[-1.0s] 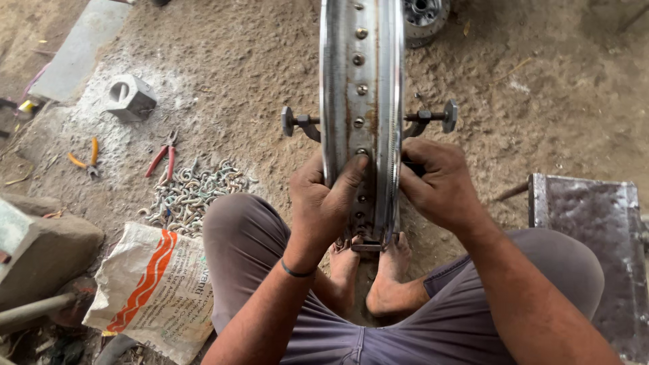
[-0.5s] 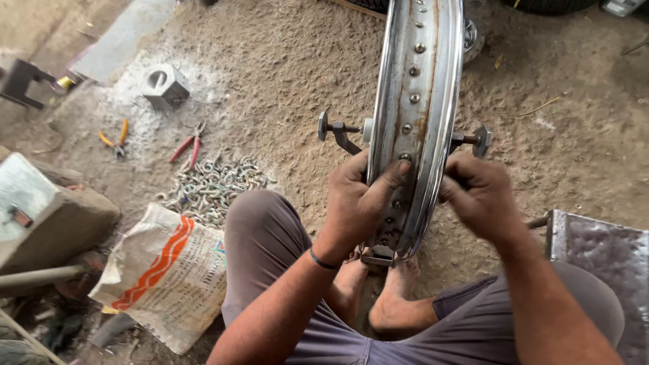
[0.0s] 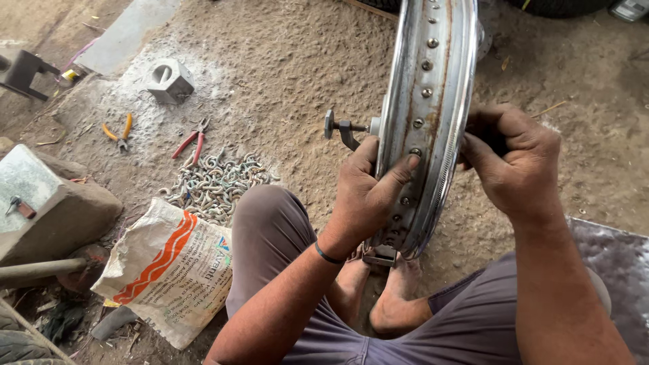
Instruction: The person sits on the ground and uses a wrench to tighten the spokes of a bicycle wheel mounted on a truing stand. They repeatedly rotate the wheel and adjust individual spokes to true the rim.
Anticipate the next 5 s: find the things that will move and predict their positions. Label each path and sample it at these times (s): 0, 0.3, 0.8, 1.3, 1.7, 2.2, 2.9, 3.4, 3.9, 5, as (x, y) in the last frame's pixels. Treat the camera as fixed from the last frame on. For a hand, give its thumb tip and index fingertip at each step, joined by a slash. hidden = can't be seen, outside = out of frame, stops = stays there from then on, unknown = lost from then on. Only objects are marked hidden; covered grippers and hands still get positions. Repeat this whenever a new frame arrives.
chrome spoked wheel: (424, 117) (421, 116) (424, 115) (423, 116) (424, 117) (418, 120) (416, 137) (420, 126) (408, 136) (419, 139)
small dark spoke wrench: (477, 140) (461, 177) (479, 160) (476, 155) (472, 141) hidden hidden hidden hidden (456, 186)
left hand: (413, 160)/(407, 152) (410, 158)/(412, 147) (414, 156)/(410, 150) (413, 158)/(407, 152) (414, 167)/(409, 157) (416, 158)/(416, 158) (416, 124)/(410, 149) (420, 112)/(407, 146) (412, 116)/(407, 135) (415, 173)/(403, 184)
right hand: (463, 142)/(464, 136) (448, 178)/(440, 178) (462, 166)/(455, 166) (458, 162)/(452, 161) (455, 141)/(447, 121) (471, 123)/(452, 98) (486, 73)/(458, 116) (501, 95)/(473, 126) (447, 142)/(441, 152) (437, 172)/(440, 181)

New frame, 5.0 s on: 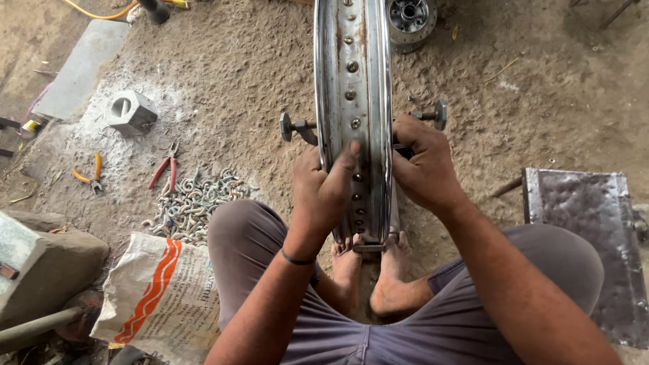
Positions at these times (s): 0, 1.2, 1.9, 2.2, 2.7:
small dark spoke wrench: (404, 152) (403, 148) (407, 184) hidden hidden
left hand: (355, 147)/(349, 160) (354, 124)/(356, 141) (356, 119)/(356, 140) (359, 115)/(360, 138) (349, 117)/(353, 141)
right hand: (383, 142)/(388, 151) (412, 113)/(407, 150) (398, 157)/(397, 191) (410, 107)/(412, 148) (399, 70)/(403, 112)

